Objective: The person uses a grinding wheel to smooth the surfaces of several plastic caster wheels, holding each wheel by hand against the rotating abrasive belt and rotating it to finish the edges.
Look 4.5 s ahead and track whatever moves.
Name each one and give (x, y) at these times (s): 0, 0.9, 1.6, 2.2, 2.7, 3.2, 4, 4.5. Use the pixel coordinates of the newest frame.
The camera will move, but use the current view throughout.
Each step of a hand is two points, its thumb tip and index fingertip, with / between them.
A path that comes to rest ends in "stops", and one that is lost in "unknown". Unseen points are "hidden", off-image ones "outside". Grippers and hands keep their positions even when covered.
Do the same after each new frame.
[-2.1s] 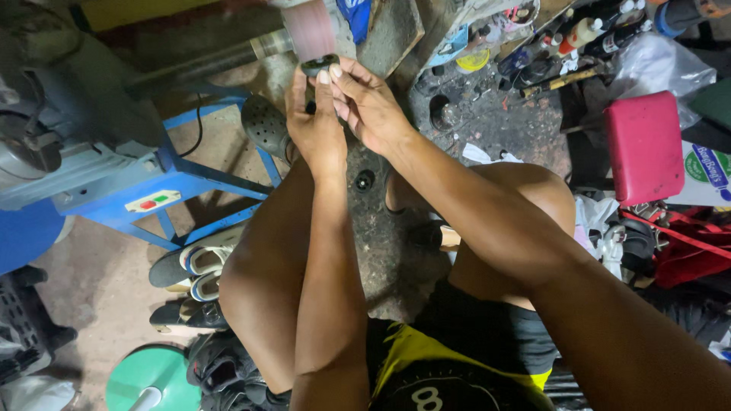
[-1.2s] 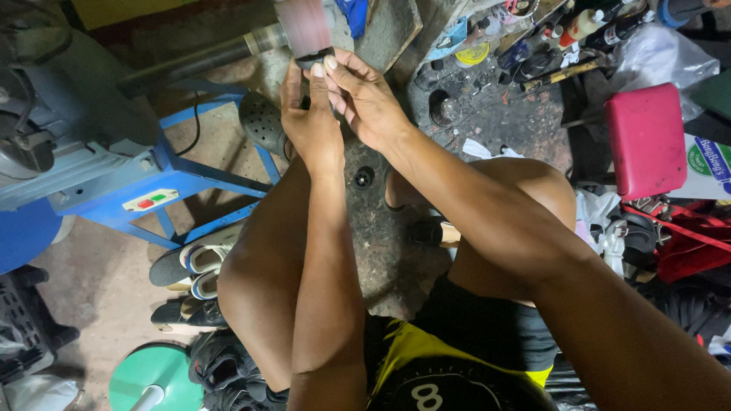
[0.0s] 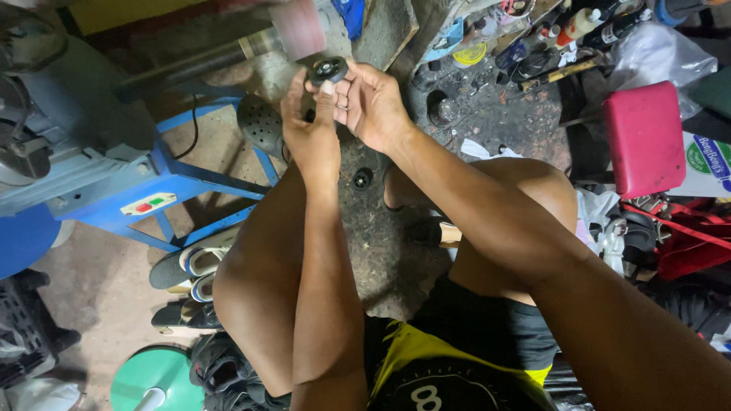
black plastic caster wheel: (328, 71) (318, 74) (316, 66) (315, 60) (316, 58) (314, 60) (324, 73) (364, 88)
left hand: (326, 88)/(304, 70) (335, 86)/(299, 78) (322, 79)/(296, 67) (320, 72)/(298, 62) (325, 74)/(306, 61) (321, 71)/(304, 56) (328, 87)/(306, 78) (352, 107)/(346, 88)
right hand: (353, 58)/(327, 67) (341, 77)/(321, 60) (336, 70)/(322, 59) (334, 64)/(328, 57) (339, 67)/(329, 61) (332, 62)/(329, 52) (343, 74)/(330, 64) (382, 89)/(356, 74)

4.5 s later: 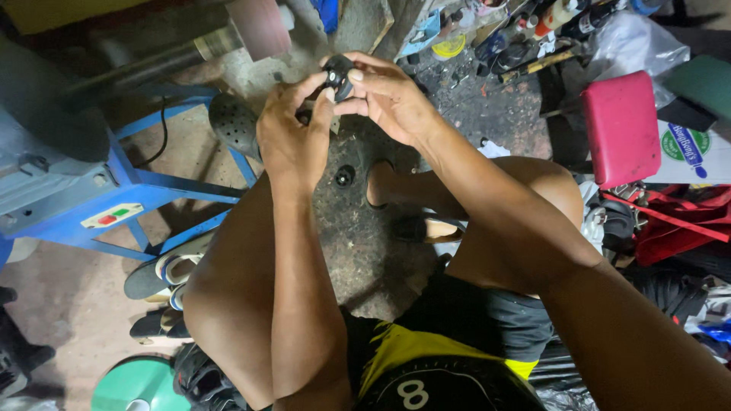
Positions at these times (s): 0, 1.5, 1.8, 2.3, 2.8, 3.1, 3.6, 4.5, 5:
black plastic caster wheel: (337, 78) (335, 80) (332, 101) (344, 81) (344, 78) (339, 91) (332, 93) (309, 72) (288, 76)
left hand: (326, 98)/(319, 78) (328, 88)/(316, 77) (320, 105)/(309, 97) (300, 91)/(306, 108) (324, 92)/(322, 63) (321, 104)/(318, 85) (314, 103)/(311, 99) (319, 90)/(282, 79) (294, 88)/(267, 98)
right hand: (355, 78)/(329, 63) (349, 114)/(326, 55) (348, 122)/(320, 80) (363, 105)/(333, 56) (371, 57)/(335, 72) (357, 62)/(334, 95) (344, 72)/(332, 84) (338, 51)/(320, 67) (314, 72)/(305, 78)

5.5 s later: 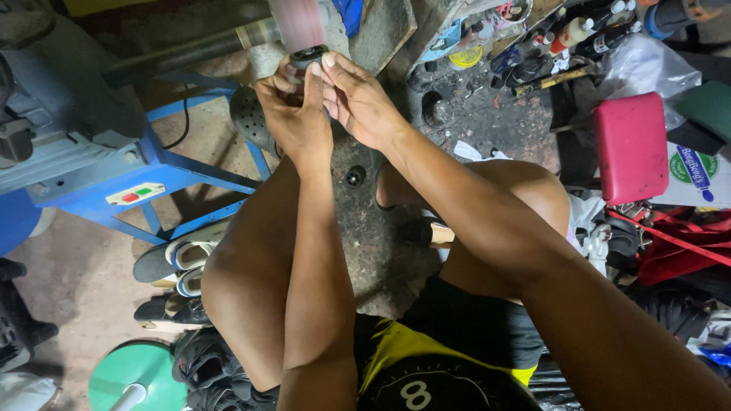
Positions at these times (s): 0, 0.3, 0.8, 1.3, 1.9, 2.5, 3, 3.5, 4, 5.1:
black plastic caster wheel: (308, 56) (307, 56) (310, 56) (354, 85) (347, 79) (363, 72) (355, 67) (356, 70) (362, 71) (340, 90)
left hand: (313, 67)/(293, 85) (312, 66)/(292, 84) (316, 76)/(295, 95) (339, 97)/(337, 81) (339, 95)/(329, 90) (362, 91)/(352, 65) (352, 81)/(340, 78) (343, 88)/(333, 95) (324, 80)/(325, 72) (324, 110)/(321, 94)
right hand: (329, 61)/(317, 65) (328, 59)/(317, 62) (333, 64)/(318, 64) (368, 72)/(345, 85) (364, 68)/(339, 81) (391, 58)/(337, 50) (390, 70)/(340, 44) (394, 73)/(345, 45) (401, 57)/(361, 63) (357, 131)/(346, 35)

